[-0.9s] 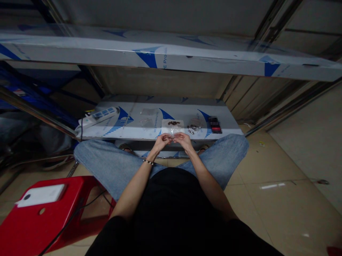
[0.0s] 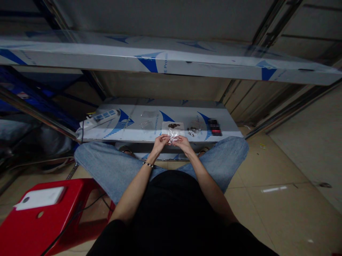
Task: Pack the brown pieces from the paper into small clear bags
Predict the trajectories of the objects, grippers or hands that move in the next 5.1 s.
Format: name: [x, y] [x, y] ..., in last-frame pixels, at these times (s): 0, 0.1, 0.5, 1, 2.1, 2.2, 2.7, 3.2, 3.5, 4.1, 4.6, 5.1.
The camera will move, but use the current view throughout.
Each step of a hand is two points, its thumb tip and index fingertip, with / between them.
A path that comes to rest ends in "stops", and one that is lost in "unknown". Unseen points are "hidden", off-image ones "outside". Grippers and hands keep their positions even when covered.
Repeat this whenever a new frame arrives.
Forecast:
small clear plastic bag: [173, 137] [173, 137] [172, 140] [172, 140] [167, 141] [167, 139] [170, 143] [170, 145] [170, 144] stops
small brown piece: hidden hidden hidden hidden hidden [177, 125] [178, 138] [177, 138] [175, 140] hidden hidden hidden
left hand: [170, 139]/[169, 137] [170, 139]/[170, 138] [171, 139]/[171, 138] [173, 142]/[171, 139] [167, 139]/[167, 140] [167, 139]/[167, 139] [170, 140]/[169, 140] [174, 144]/[173, 146] [174, 144]/[171, 145] [172, 140]/[174, 144] [170, 138]/[173, 140] [171, 139]/[171, 140]
right hand: [172, 143]/[173, 139] [172, 142]/[173, 139] [174, 139]/[173, 140] [172, 141]/[174, 138] [178, 128]/[176, 127] [178, 127]/[177, 127] [176, 138]/[178, 138] [178, 138]/[177, 138] [176, 141]/[174, 141] [174, 140]/[173, 140] [174, 140]/[173, 141] [175, 139]/[177, 134]

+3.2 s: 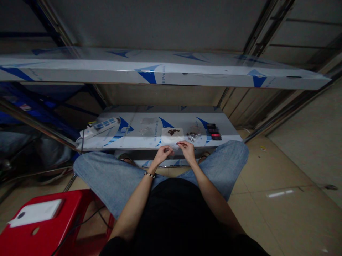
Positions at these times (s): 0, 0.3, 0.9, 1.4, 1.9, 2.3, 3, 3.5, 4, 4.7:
left hand: [174, 149]/[173, 152] [174, 150]/[172, 152] [172, 146]/[174, 150] [170, 144]/[174, 146] [172, 145]/[171, 146] [168, 143]/[167, 145] [171, 144]/[171, 146] stops
right hand: [178, 144]/[177, 144] [176, 146]/[174, 147] [175, 146]/[173, 146] [174, 146]/[173, 147] [175, 144]/[177, 140] [175, 144]/[174, 146] [176, 143]/[177, 146] [174, 144]/[176, 147] [173, 145]/[175, 148] [172, 147]/[174, 150]

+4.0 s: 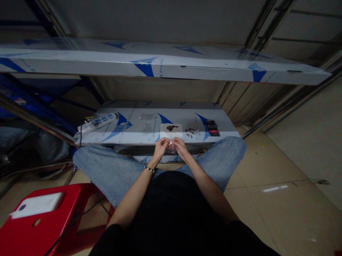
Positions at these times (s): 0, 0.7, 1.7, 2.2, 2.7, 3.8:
small clear plastic bag: [170, 146] [169, 147] [171, 147] [174, 142] [193, 131] [192, 130]
left hand: [170, 140]/[170, 143] [170, 141]/[169, 145] [169, 140]/[170, 147] [169, 139]/[168, 147] [168, 140]/[169, 147] [150, 138]/[149, 131]
right hand: [171, 141]/[173, 144] [170, 143]/[173, 145] [172, 142]/[175, 145] [175, 139]/[176, 141] [196, 126]/[199, 123] [170, 147]/[165, 149]

